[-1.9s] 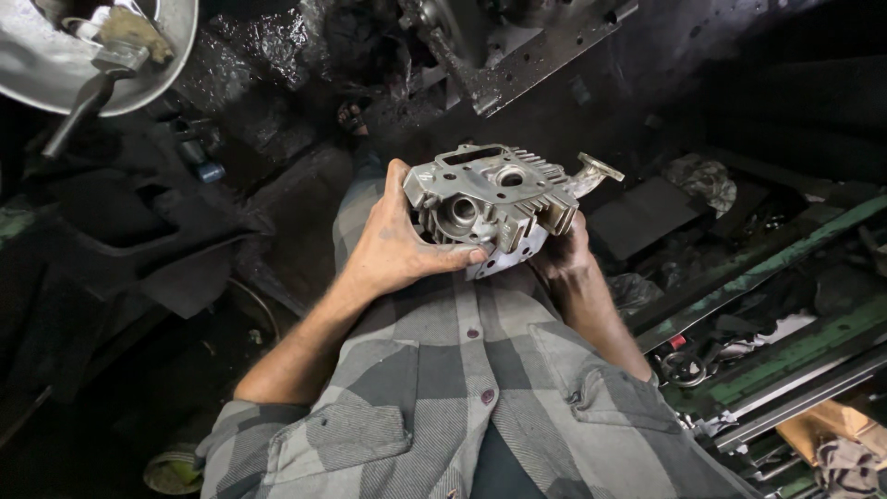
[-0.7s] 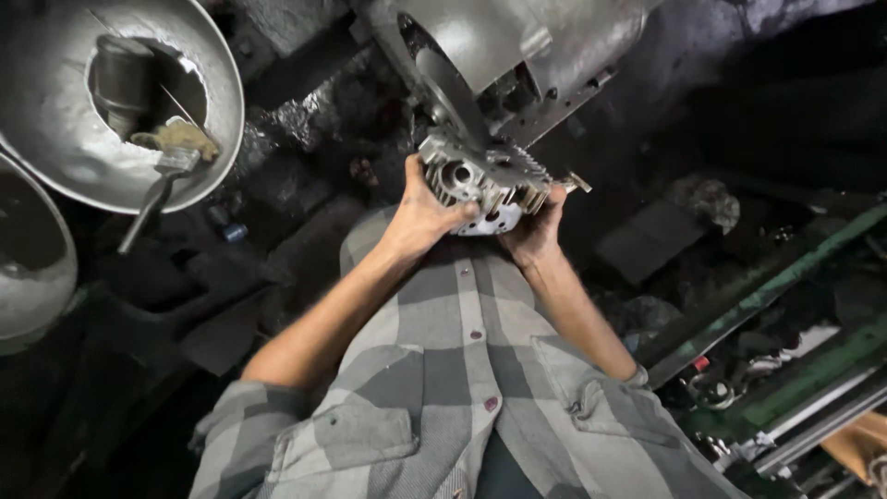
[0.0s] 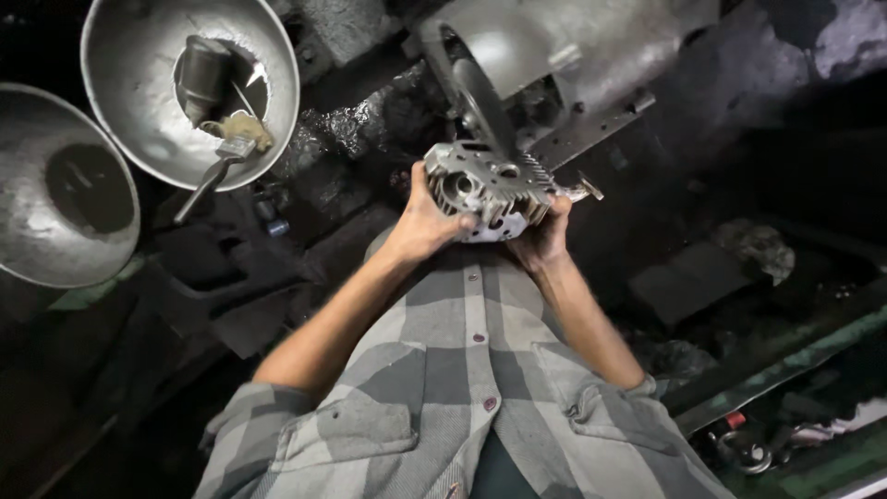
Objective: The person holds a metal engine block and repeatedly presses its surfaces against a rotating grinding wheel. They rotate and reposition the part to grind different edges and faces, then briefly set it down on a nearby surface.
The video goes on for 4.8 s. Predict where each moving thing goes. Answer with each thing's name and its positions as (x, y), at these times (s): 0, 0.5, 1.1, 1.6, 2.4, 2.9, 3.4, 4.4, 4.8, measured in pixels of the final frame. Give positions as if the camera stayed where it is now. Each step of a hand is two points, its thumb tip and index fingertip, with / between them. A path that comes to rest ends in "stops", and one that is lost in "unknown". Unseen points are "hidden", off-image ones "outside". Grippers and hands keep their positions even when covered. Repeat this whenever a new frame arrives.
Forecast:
finned metal engine cylinder head: (492, 191) (632, 268) (544, 232) (517, 201) (555, 236) (521, 213) (518, 200) (520, 218) (508, 199)
left hand: (479, 222)/(444, 158) (536, 270)/(578, 224) (531, 277)/(533, 185) (517, 200)/(491, 164) (527, 294)/(522, 187) (511, 213)/(494, 171) (507, 185)/(508, 159) (512, 250)/(497, 180) (509, 197)/(481, 163)
right hand: (551, 193)/(506, 171) (640, 330)/(721, 267) (570, 281)/(591, 206) (539, 181)/(535, 177) (572, 263)/(607, 182) (538, 202)/(555, 177) (531, 183)/(557, 170) (539, 232)/(553, 182) (527, 164)/(549, 158)

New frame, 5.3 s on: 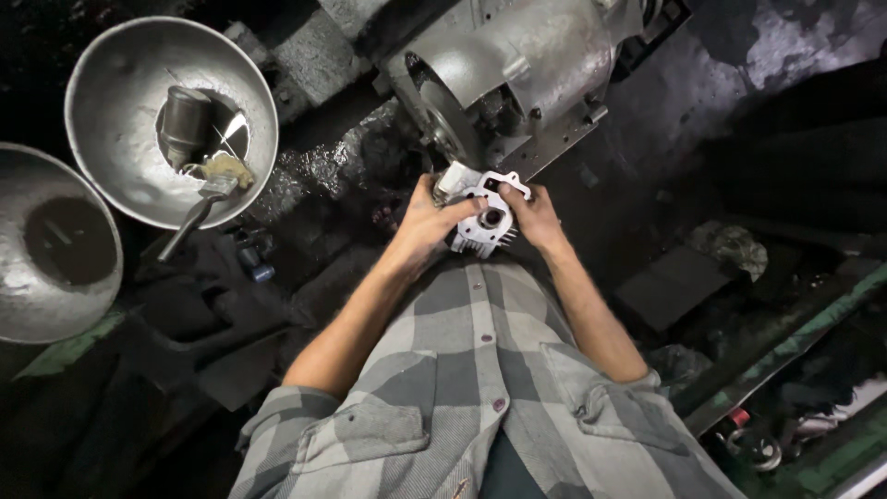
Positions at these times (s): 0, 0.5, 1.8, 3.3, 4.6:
finned metal engine cylinder head: (481, 208) (508, 219) (482, 209) (502, 198) (499, 219)
left hand: (482, 203)/(457, 179) (513, 272)/(472, 188) (482, 207)/(450, 182) (499, 199)/(468, 176) (501, 270)/(462, 195)
right hand: (493, 179)/(487, 184) (538, 242)/(531, 184) (498, 180)/(519, 174) (508, 165)/(511, 152) (520, 239)/(517, 172)

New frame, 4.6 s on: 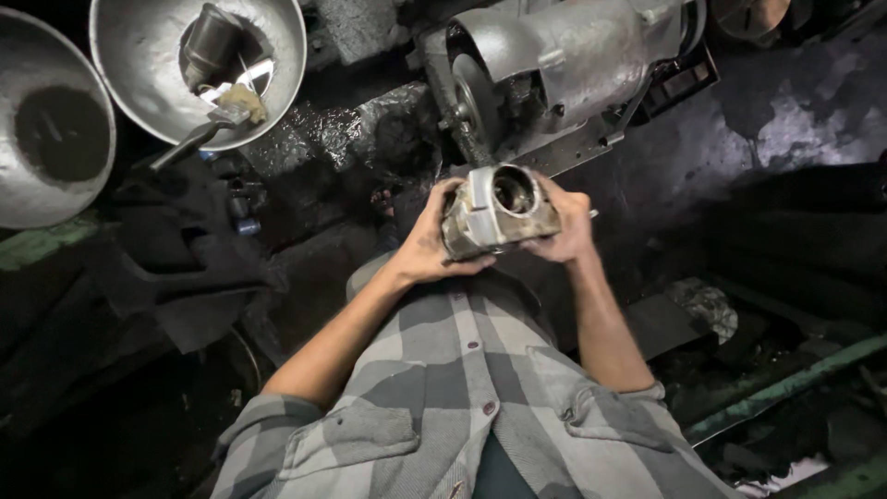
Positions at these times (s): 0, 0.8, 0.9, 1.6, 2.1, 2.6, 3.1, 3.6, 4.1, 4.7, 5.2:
finned metal engine cylinder head: (499, 212) (480, 194) (490, 199) (499, 206) (491, 198) (510, 218) (495, 213) (503, 216) (448, 280) (424, 221) (487, 220)
left hand: (489, 262)/(468, 179) (473, 230)/(450, 164) (480, 233)/(461, 167) (493, 206)/(476, 170) (486, 202)/(460, 167) (495, 249)/(492, 186) (492, 202)/(482, 182) (500, 208)/(493, 182) (368, 272)/(432, 206) (356, 202)/(412, 186) (433, 183)/(481, 186)
right hand: (514, 237)/(526, 171) (498, 206)/(508, 168) (504, 207)/(516, 177) (515, 181)/(525, 172) (507, 175)/(513, 168) (527, 234)/(546, 196) (516, 193)/(527, 202) (525, 195)/(542, 193) (469, 311)/(480, 219) (470, 269)/(471, 208) (507, 254)/(530, 206)

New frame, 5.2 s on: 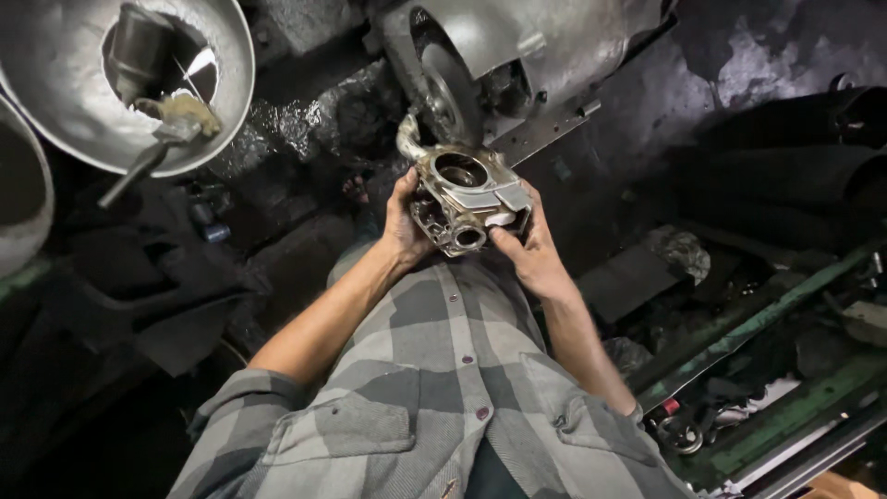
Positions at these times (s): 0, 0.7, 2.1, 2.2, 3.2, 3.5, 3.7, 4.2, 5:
finned metal engine cylinder head: (468, 200) (445, 171) (436, 191) (443, 192) (450, 211) (445, 193) (443, 190) (423, 167) (460, 200)
left hand: (410, 170)/(457, 166) (393, 139)/(450, 147) (391, 205)/(411, 185) (409, 206)/(424, 191) (432, 251)/(414, 196) (425, 224)/(408, 180) (417, 205)/(408, 174) (417, 147)/(427, 121) (430, 223)/(427, 167)
right hand: (493, 232)/(508, 181) (452, 204)/(474, 162) (458, 215)/(470, 140) (476, 207)/(480, 136) (492, 235)/(487, 160) (485, 195)/(487, 147) (476, 192)/(483, 158) (469, 171)/(472, 141) (479, 237)/(506, 181)

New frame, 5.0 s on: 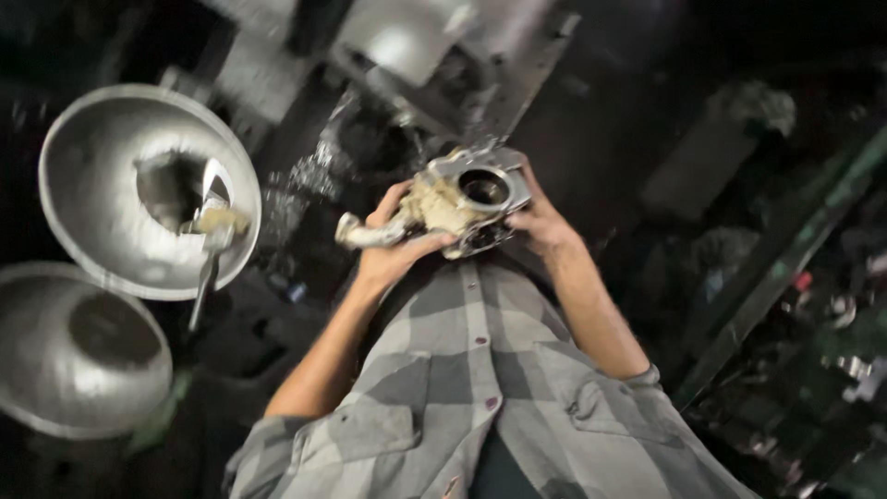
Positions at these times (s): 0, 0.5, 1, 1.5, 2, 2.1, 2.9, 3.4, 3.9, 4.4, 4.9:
finned metal engine cylinder head: (468, 200) (459, 189) (477, 170) (478, 169) (456, 171) (446, 171) (452, 201) (466, 189) (562, 202) (476, 183) (498, 193)
left hand: (449, 237)/(423, 186) (446, 215)/(421, 174) (463, 190)/(441, 153) (454, 176)/(442, 146) (421, 162)/(433, 156) (410, 165)/(422, 160) (425, 237)/(399, 206) (442, 204)/(414, 188) (487, 230)/(484, 177) (422, 168)/(463, 158) (452, 197)/(454, 149)
right hand: (503, 226)/(507, 154) (504, 192)/(481, 158) (521, 175)/(498, 142) (513, 161)/(503, 134) (477, 150)/(487, 132) (465, 149)/(474, 132) (481, 146)/(455, 151) (486, 134)/(448, 147) (647, 140)/(578, 145) (522, 111)/(485, 136) (567, 133)/(532, 145)

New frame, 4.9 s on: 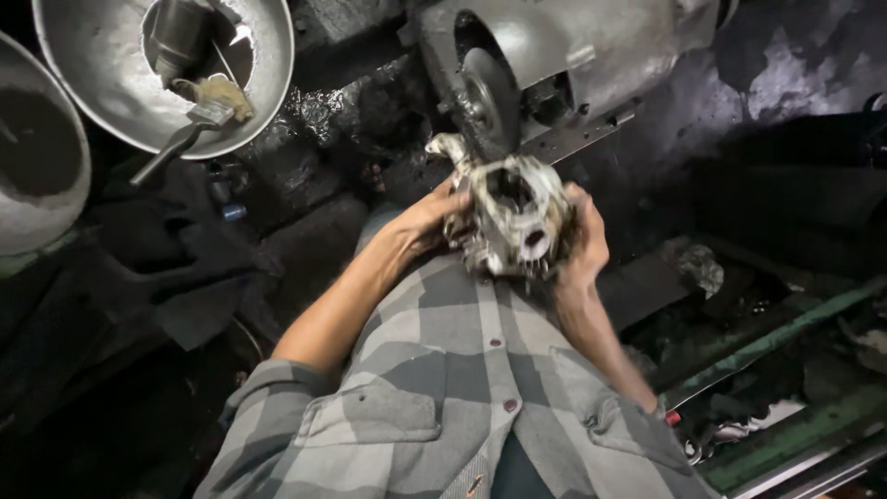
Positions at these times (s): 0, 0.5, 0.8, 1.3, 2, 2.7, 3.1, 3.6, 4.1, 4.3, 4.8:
finned metal engine cylinder head: (510, 218) (495, 206) (501, 197) (470, 178) (503, 222) (434, 203) (498, 221) (552, 201) (557, 192) (550, 197) (563, 207)
left hand: (472, 199)/(488, 161) (455, 204)/(453, 162) (470, 178)/(479, 152) (430, 163)/(444, 165) (474, 225)/(443, 188) (369, 179)/(410, 161) (420, 213)/(449, 196) (472, 168)/(481, 141) (479, 146)/(490, 143) (485, 142)/(491, 140) (460, 152)/(467, 142)
right hand: (596, 200)/(560, 194) (545, 179)/(525, 182) (556, 167)/(536, 165) (548, 146)/(511, 141) (552, 213)/(534, 189) (509, 227)/(499, 162) (519, 262)/(537, 188) (542, 246)/(604, 187) (550, 213)/(618, 180) (539, 217)/(607, 181) (592, 229)/(606, 202)

